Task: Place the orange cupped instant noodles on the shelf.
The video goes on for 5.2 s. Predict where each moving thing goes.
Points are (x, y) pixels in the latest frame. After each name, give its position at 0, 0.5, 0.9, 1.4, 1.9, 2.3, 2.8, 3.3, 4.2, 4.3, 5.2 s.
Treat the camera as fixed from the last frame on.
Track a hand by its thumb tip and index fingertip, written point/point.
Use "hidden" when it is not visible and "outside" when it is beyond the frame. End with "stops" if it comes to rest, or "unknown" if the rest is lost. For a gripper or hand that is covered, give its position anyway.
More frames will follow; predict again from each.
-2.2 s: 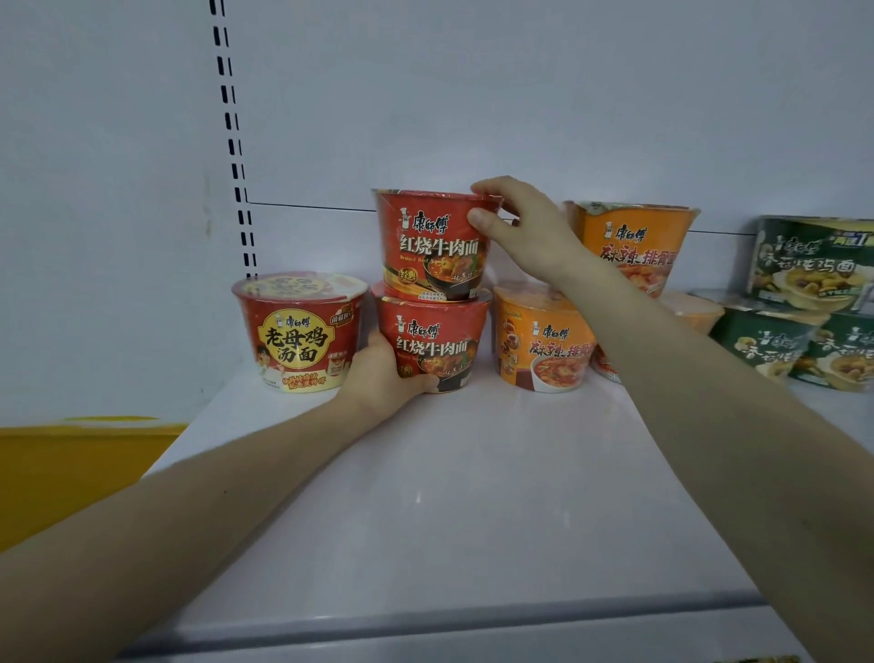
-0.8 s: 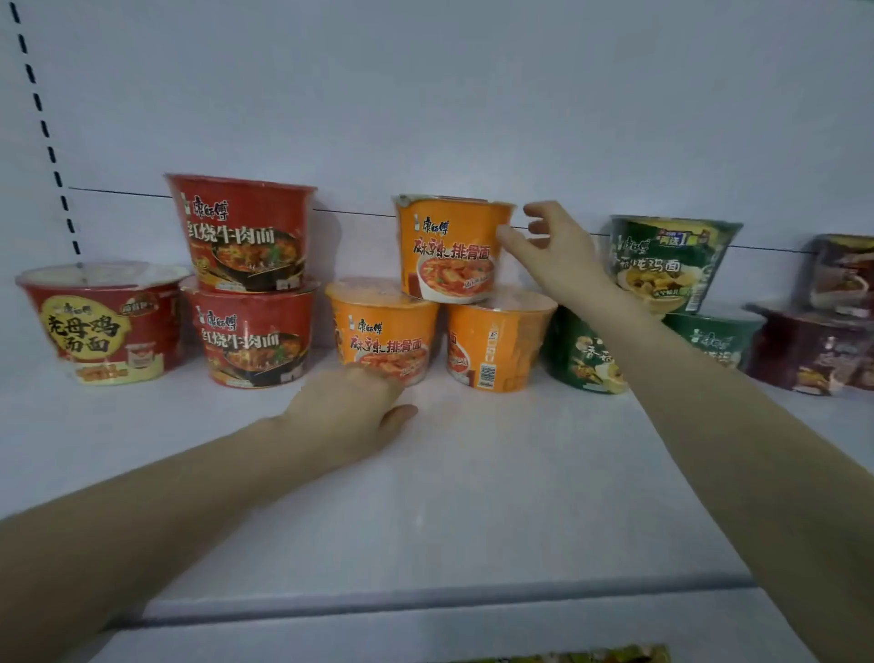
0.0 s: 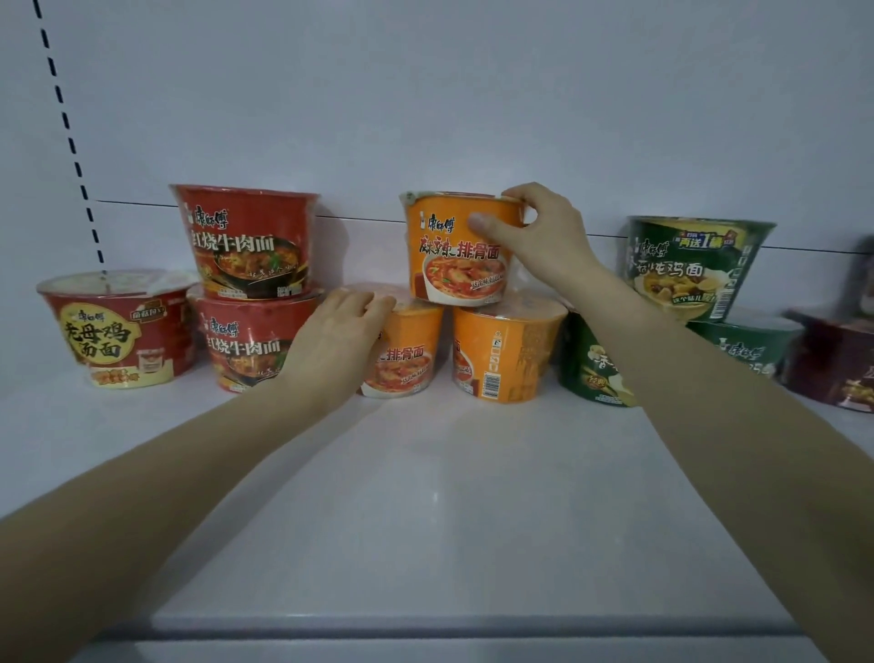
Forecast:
orange noodle cup: (463, 249) (511, 205) (496, 206) (450, 220) (426, 220) (424, 215) (423, 212) (431, 209) (453, 215) (449, 219) (450, 255)
left hand: (376, 346)/(381, 305) (486, 315)/(494, 294) (479, 283)/(459, 266) (447, 220)/(407, 191) (427, 220)/(387, 195) (423, 214)/(386, 188) (424, 214)/(386, 191) (433, 209)/(394, 186) (454, 221)/(423, 197) (447, 220)/(418, 197) (493, 488)/(504, 442)
right hand: (474, 206)/(500, 187) (524, 164)/(554, 149) (512, 161)/(540, 149) (517, 171)/(528, 153) (497, 329)/(487, 310) (506, 342)/(492, 303) (513, 339)/(493, 305) (524, 335)/(497, 306) (468, 179)/(504, 153) (474, 191)/(504, 158) (467, 236)/(500, 205)

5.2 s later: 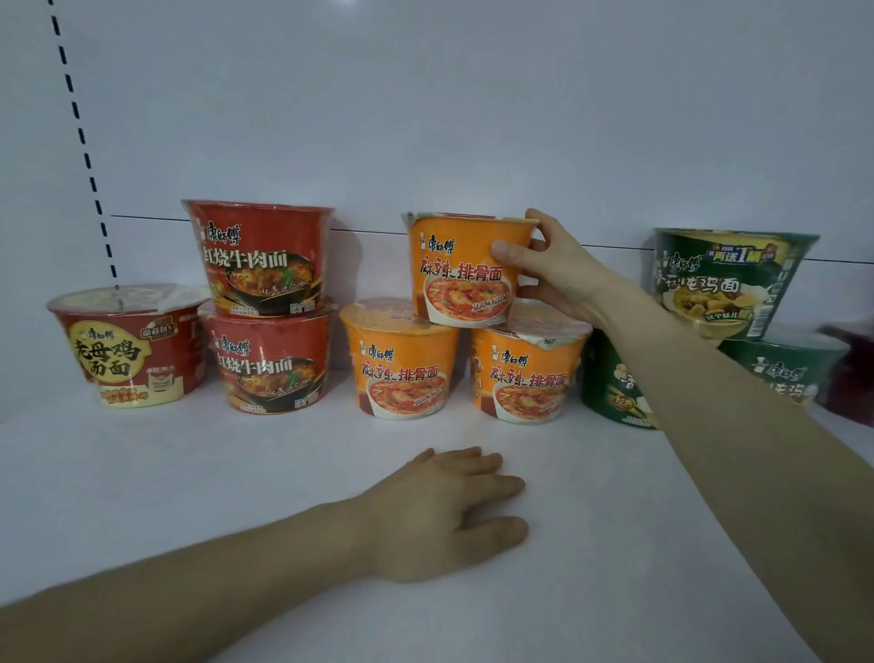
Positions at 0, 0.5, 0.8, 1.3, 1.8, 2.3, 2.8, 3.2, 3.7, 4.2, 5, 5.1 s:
green noodle cup: (727, 283) (727, 283) (727, 283) (727, 283) (727, 283) (751, 261) (797, 230) (816, 225) (804, 224) (762, 243) stops
green noodle cup: (778, 368) (778, 368) (778, 368) (778, 368) (778, 368) (778, 368) (793, 378) (779, 379) stops
left hand: (518, 523)/(528, 470) (530, 522)/(520, 487) (668, 577)/(636, 509) outside/(831, 497) (701, 391)/(681, 378) (681, 340)/(664, 334) (794, 349)/(774, 318) (811, 341)/(784, 341) (806, 337)/(757, 339) (739, 383)/(699, 371) (812, 282)/(731, 232) (814, 282)/(736, 233)
right hand: (487, 250)/(520, 217) (534, 216)/(551, 206) (658, 307)/(644, 307) outside/(870, 313) (796, 258)/(814, 198) (798, 230)/(808, 210) (852, 198)/(865, 179) (873, 194)/outside (859, 194)/outside (820, 214)/(825, 192) (830, 213)/(809, 188) (820, 212)/(804, 196)

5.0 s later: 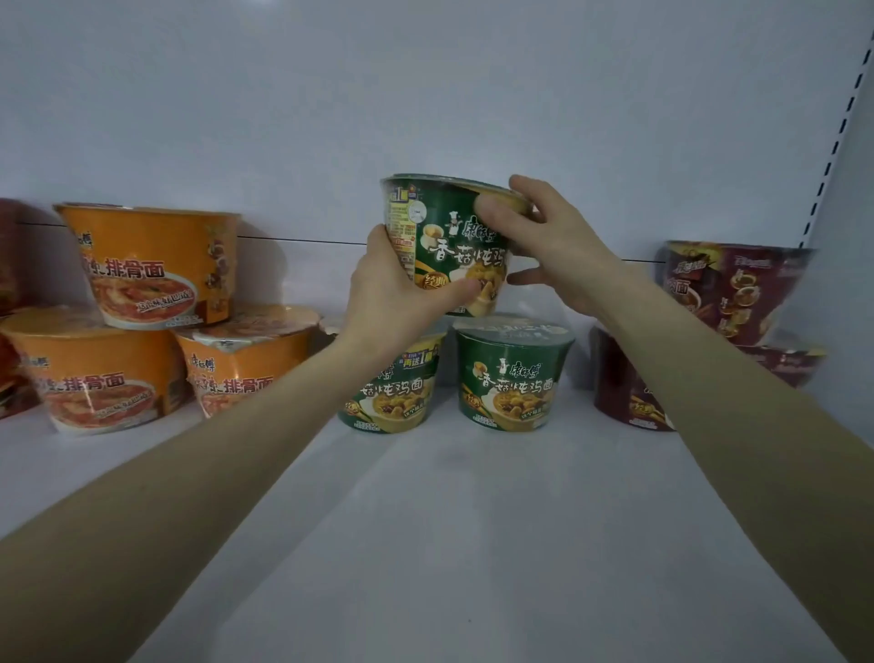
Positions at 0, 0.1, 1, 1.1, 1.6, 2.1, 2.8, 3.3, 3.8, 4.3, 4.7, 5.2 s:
green noodle cup: (453, 243) (454, 244) (447, 279) stops
maroon noodle cup: (732, 290) (732, 290) (732, 290) (732, 290) (732, 290) (732, 290) (732, 290) (732, 290) (732, 290) (733, 289) (736, 267) (727, 265)
maroon noodle cup: (785, 365) (785, 365) (785, 365) (785, 365) (785, 365) (785, 365) (785, 365) (785, 365) (785, 365) (797, 381) (804, 382) (807, 383)
left hand: (475, 275)/(413, 225) (479, 275)/(419, 226) (459, 556)/(467, 478) (459, 556)/(467, 478) (461, 556)/(468, 476) (459, 556)/(466, 479) (605, 562)/(559, 490) (788, 528)/(717, 486) (750, 328)/(716, 288) (733, 253)/(736, 239) (738, 229)/(743, 211) (732, 223)/(730, 205)
right hand: (480, 204)/(503, 182) (468, 203)/(494, 189) (453, 241)/(481, 224) (443, 237)/(478, 223) (469, 212)/(485, 225) (457, 216)/(486, 223) (600, 299)/(590, 313) outside/(859, 343) (821, 316)/(815, 319) (803, 352)/(797, 351) (803, 365)/(794, 347) (789, 363)/(775, 337)

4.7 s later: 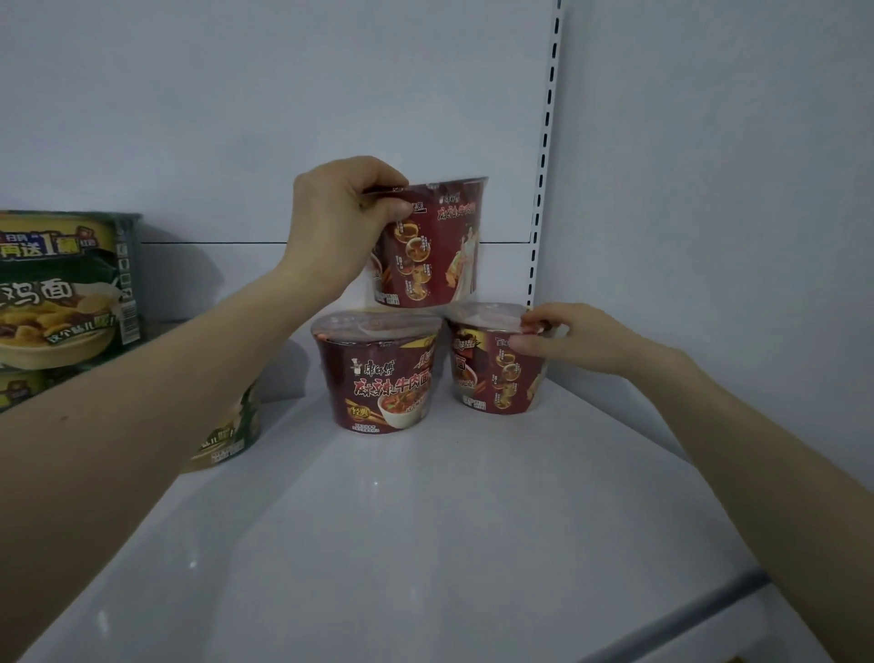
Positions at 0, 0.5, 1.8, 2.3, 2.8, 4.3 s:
maroon noodle cup: (425, 243) (414, 242) (405, 239) (410, 234) (412, 236) (420, 228)
left hand: (400, 200)/(404, 180) (388, 193)/(389, 172) (377, 194)/(379, 172) (385, 188)/(384, 168) (391, 189)/(390, 169) (395, 179)/(395, 156)
right hand: (507, 342)/(514, 322) (497, 341)/(495, 313) (505, 325)/(485, 317) (486, 322)/(468, 317) (502, 310)/(499, 322) (506, 310)/(499, 313)

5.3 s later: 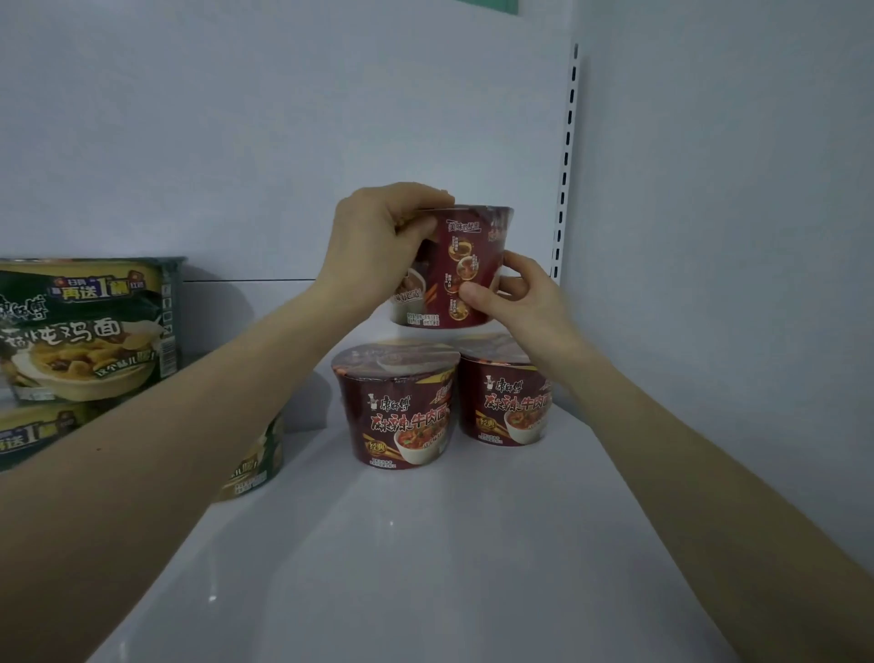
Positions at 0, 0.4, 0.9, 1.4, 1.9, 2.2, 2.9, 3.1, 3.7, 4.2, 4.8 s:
maroon noodle cup: (448, 267) (455, 251) (458, 268) (466, 272) (455, 300) (448, 304) (445, 310) (449, 308) (448, 309) stops
left hand: (421, 213)/(447, 190) (424, 210)/(418, 178) (451, 209)/(450, 180) (441, 229)/(435, 198) (493, 566)/(512, 513) (492, 569)/(513, 516) (493, 569)/(513, 518) (490, 570)/(511, 519) (491, 570)/(512, 518) (491, 571)/(508, 520) (495, 572)/(505, 525)
right hand: (459, 289)/(482, 254) (494, 284)/(489, 264) (460, 301)/(485, 256) (471, 306)/(489, 263) (475, 333)/(472, 294) (466, 330)/(468, 291) (446, 332)/(466, 298) (454, 335)/(467, 303) (451, 334)/(471, 297) (454, 344)/(472, 304) (509, 303)/(521, 290)

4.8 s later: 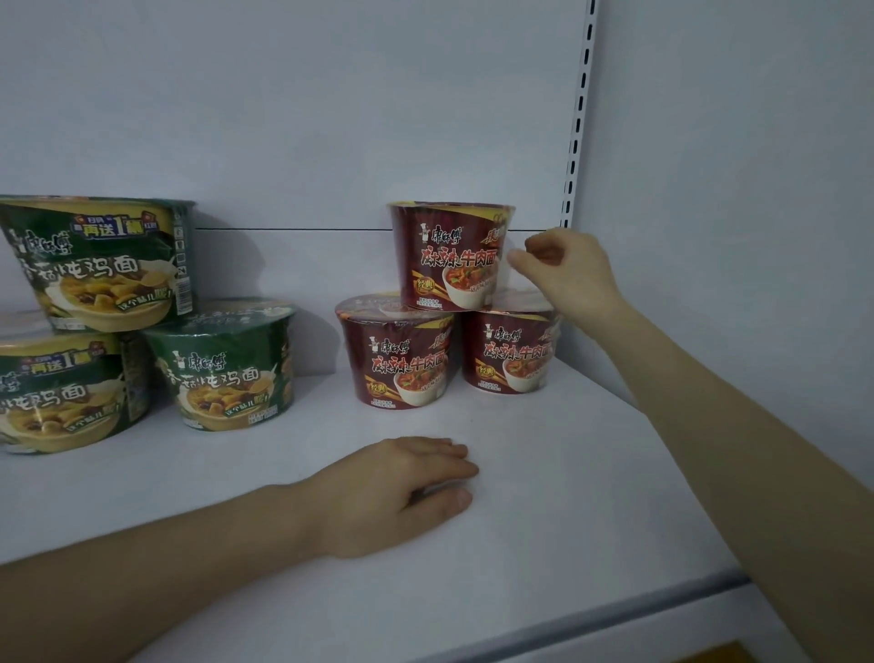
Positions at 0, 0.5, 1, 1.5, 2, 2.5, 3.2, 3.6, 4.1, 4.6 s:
left hand: (476, 491)/(492, 456) (406, 514)/(376, 507) outside unknown
right hand: (507, 249)/(522, 238) (402, 231)/(402, 243) outside outside outside outside outside outside outside outside

